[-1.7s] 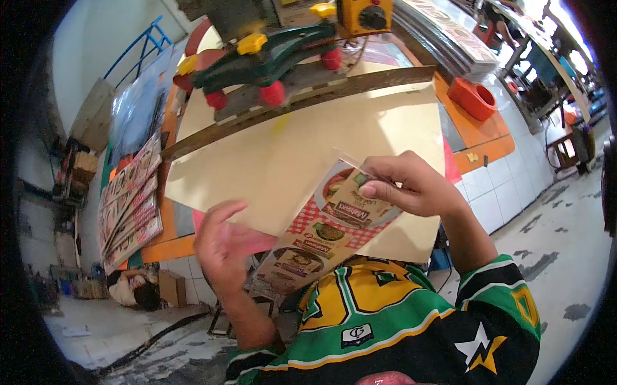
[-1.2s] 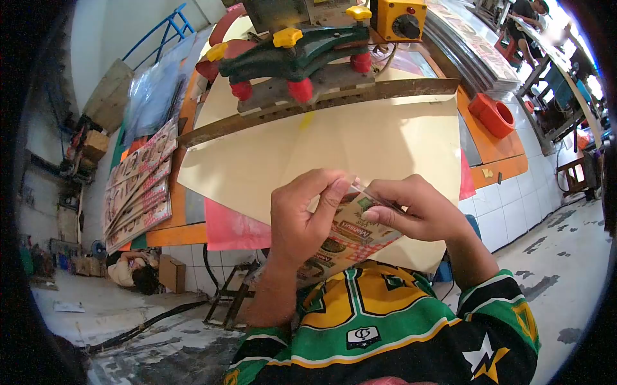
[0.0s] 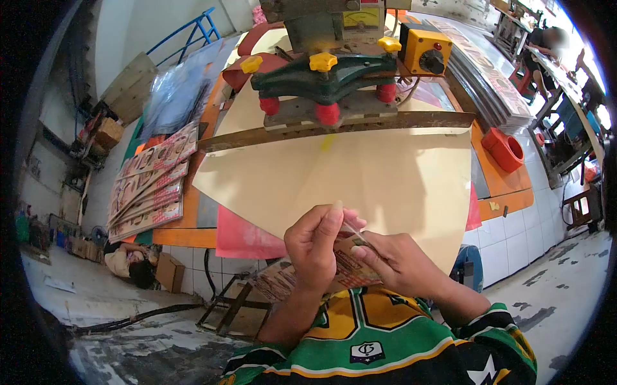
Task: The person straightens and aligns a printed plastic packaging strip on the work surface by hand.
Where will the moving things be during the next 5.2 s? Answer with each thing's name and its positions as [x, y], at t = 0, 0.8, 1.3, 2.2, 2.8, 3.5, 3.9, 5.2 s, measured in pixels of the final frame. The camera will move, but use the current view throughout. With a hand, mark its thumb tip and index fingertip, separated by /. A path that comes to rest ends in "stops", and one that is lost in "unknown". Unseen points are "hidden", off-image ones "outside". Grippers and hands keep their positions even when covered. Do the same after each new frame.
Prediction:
long printed sauce packaging strip: [345, 265] [327, 257] [446, 250] [418, 201] [354, 233] [376, 304] [407, 206] [316, 211]
left hand: [334, 210]/[349, 216] [178, 221]/[180, 217] [113, 258]/[114, 255] [262, 192]/[269, 190] [193, 203]/[207, 204] [148, 276]/[149, 274] [162, 273]/[168, 270] [195, 241]/[203, 230]
right hand: [358, 254]/[348, 239] [417, 245]/[414, 237] [561, 178]/[551, 167] [538, 178]/[533, 165] [525, 232]/[518, 214] [501, 301]/[489, 285] [540, 215]/[537, 211] [451, 186]/[441, 173]

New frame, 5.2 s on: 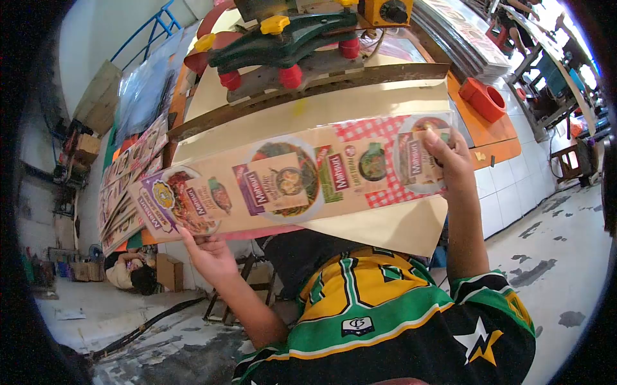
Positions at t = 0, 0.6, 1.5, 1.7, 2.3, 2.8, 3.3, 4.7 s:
long printed sauce packaging strip: [289, 177] [271, 178] [278, 178] [280, 176] [274, 180] [280, 173] [287, 189] [314, 175]
left hand: [177, 231]/[184, 219] [211, 224]/[216, 216] [207, 222]/[211, 209] [209, 221]/[212, 208] [193, 230]/[196, 216] [207, 217]/[209, 206] [219, 218]/[221, 207] [177, 227]/[154, 207]
right hand: [430, 133]/[418, 123] [402, 140]/[385, 132] [418, 186]/[418, 204] [421, 175]/[422, 198] [418, 188]/[425, 208] [428, 184]/[418, 208] [441, 148]/[434, 163] [470, 133]/[467, 141]

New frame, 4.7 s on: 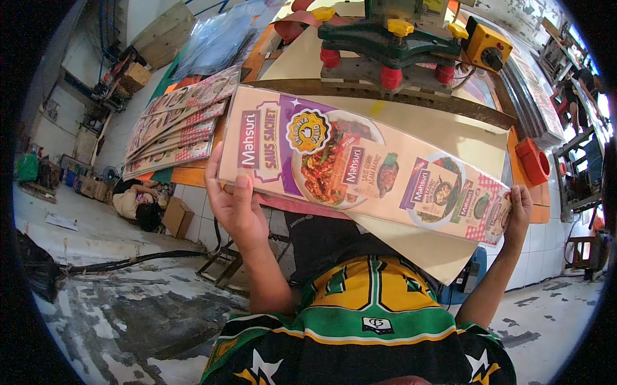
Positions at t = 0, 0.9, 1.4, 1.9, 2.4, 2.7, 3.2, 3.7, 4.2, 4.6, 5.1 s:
long printed sauce packaging strip: [390, 173] [399, 171] [406, 171] [463, 188] [461, 187] [459, 187] [337, 179] [165, 125] [182, 100] [175, 104] [181, 102]
left hand: [242, 173]/[217, 146] [268, 174]/[263, 156] [278, 176]/[282, 172] [252, 184]/[261, 170] [248, 184]/[258, 171] [244, 183]/[253, 171] [227, 190]/[235, 180] [124, 143]/[131, 140] [168, 111]/[157, 103] [199, 107]/[195, 99] [231, 100]/[229, 80]
right hand: [517, 187]/[511, 194] [516, 184]/[511, 190] [519, 178]/[512, 180] [521, 166]/[490, 163] [517, 166]/[486, 165] [519, 170]/[491, 166] [536, 184]/[519, 182] [505, 181]/[493, 187] [502, 181]/[493, 189] stops

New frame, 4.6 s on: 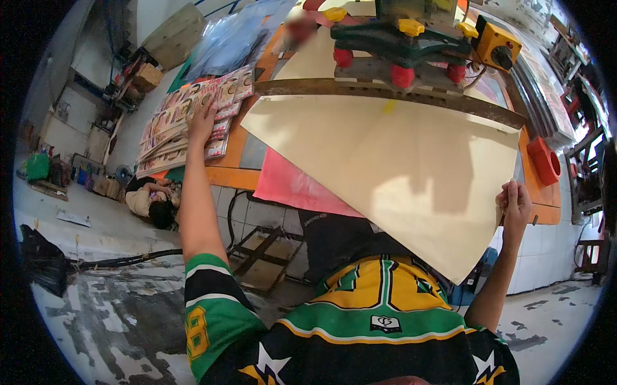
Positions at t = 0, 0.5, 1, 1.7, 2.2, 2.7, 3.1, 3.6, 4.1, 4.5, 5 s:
long printed sauce packaging strip: [191, 104] [196, 102] [193, 103] [209, 90] stops
long printed sauce packaging strip: [547, 96] [547, 96] [547, 96] [547, 96] [547, 96] [547, 96] [548, 79] stops
left hand: [214, 107]/[210, 99] [247, 99]/[244, 80] [249, 94]/[252, 87] [246, 102]/[247, 92] [245, 116]/[240, 99] [260, 176]/[255, 157] [268, 175]/[262, 159] [258, 184]/[254, 167] [266, 178]/[263, 158] [283, 179]/[280, 164] [285, 180]/[286, 165]
right hand: [514, 181]/[505, 190] [515, 184]/[507, 192] [515, 183]/[506, 191] [513, 185]/[505, 193] [513, 186]/[507, 192] [572, 122]/[569, 134] [566, 125]/[576, 142] [572, 135]/[570, 136] [578, 137]/[578, 139] stops

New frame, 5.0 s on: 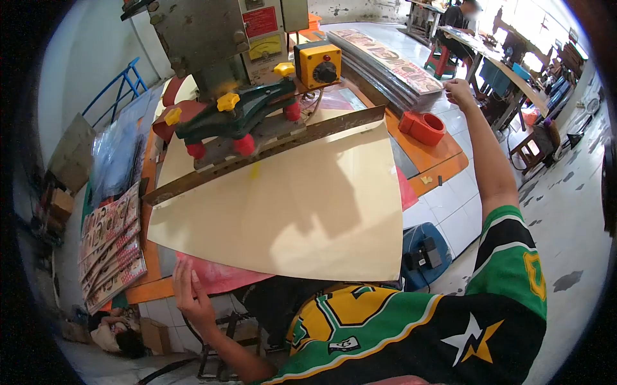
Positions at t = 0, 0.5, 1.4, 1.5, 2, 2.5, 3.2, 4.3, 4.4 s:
long printed sauce packaging strip: [390, 57] [394, 59] [416, 77] [424, 81] [434, 82] [450, 76] [288, 174] [283, 199] [281, 202]
left hand: [192, 274]/[188, 262] [200, 274]/[197, 263] [205, 276]/[202, 263] [210, 274]/[208, 260] [211, 275]/[212, 261] [202, 273]/[196, 252] [162, 232]/[160, 230] [149, 225]/[156, 224] [149, 226]/[155, 226]
right hand: [442, 82]/[445, 84] [439, 82]/[441, 88] [488, 116]/[485, 117] [496, 128]/[491, 127] [493, 137]/[484, 130] [513, 176]/[512, 163] [404, 137]/[391, 129] [378, 135]/[364, 131] [377, 134]/[364, 132]

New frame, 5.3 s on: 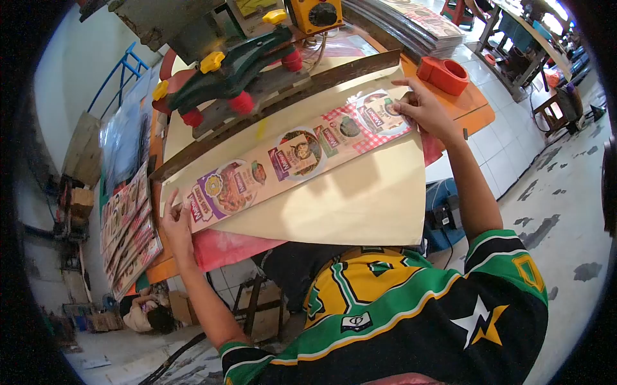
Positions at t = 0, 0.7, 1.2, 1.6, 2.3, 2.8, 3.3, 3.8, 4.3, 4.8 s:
left hand: [186, 205]/[177, 190] [186, 199]/[185, 190] [185, 200]/[180, 189] [184, 200]/[178, 187] [184, 201]/[182, 192] [193, 201]/[189, 192] [188, 200]/[186, 193] [205, 192]/[202, 180] [204, 175]/[197, 165] [193, 185]/[185, 177]
right hand: [395, 106]/[394, 90] [388, 92]/[376, 80] [395, 84]/[393, 82] [396, 85]/[394, 83] [391, 93]/[391, 85] [394, 98]/[393, 89] [390, 97]/[387, 92] [379, 91]/[371, 82] [375, 88]/[371, 82] [377, 87]/[376, 81]

